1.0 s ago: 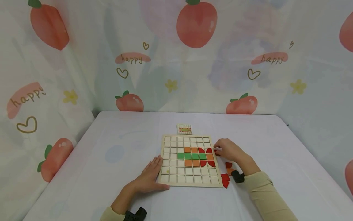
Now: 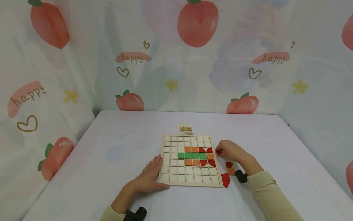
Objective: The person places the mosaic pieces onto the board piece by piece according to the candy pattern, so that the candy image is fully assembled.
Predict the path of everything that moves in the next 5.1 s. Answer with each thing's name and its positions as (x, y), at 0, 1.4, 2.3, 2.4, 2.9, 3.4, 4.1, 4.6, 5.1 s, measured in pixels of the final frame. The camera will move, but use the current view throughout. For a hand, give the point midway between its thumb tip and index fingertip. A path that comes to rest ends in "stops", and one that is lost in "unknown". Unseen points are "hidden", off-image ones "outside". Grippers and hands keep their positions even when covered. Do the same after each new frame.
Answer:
red quarter-circle mosaic piece: (219, 152) (217, 148) (202, 149) (200, 149) (192, 150) (186, 151) (181, 150) stops
right hand: (223, 153) (221, 150) (206, 151) (205, 151) (198, 151) (192, 152) (187, 151) stops

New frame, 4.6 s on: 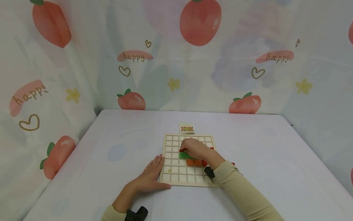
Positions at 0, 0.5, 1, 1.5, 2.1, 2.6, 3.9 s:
right hand: (188, 151) (188, 151) (198, 149) (209, 151) (222, 156) (231, 163) (233, 165)

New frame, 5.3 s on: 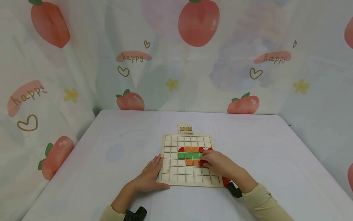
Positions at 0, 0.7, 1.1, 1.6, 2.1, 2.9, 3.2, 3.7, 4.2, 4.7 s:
red quarter-circle mosaic piece: (203, 161) (192, 160) (185, 160) (183, 160) (181, 161) stops
right hand: (208, 164) (199, 163) (192, 164) (190, 164) (189, 165) (188, 165) (187, 165) (191, 165) (201, 165) (211, 165)

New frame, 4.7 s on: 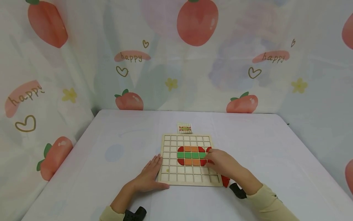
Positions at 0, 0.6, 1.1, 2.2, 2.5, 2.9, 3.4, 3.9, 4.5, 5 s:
orange square mosaic piece: hidden hidden hidden (222, 165) (213, 162) (205, 160) (195, 157) (188, 156) (179, 155) (176, 155)
right hand: (211, 164) (220, 165) (230, 170) (225, 167) (217, 164) (209, 164) (199, 160) (191, 159) (184, 157) (181, 157)

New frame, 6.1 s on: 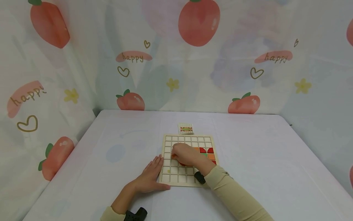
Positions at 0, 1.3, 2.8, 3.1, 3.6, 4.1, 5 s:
red quarter-circle mosaic piece: (226, 178) (226, 178) (226, 178) (226, 177) (227, 176) (230, 173) (231, 172)
right hand: (180, 158) (208, 162) (229, 176) (229, 178) (231, 179) (234, 176) (235, 175)

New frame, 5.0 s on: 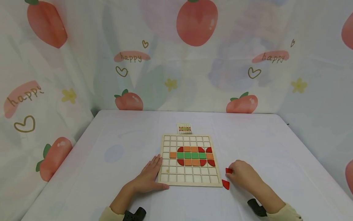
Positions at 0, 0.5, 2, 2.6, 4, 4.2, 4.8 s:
red quarter-circle mosaic piece: (229, 171) (229, 170) (229, 171) (222, 162) (198, 152) (195, 150) (185, 149)
right hand: (234, 174) (233, 174) (233, 173) (226, 164) (203, 153) (200, 152) (191, 151)

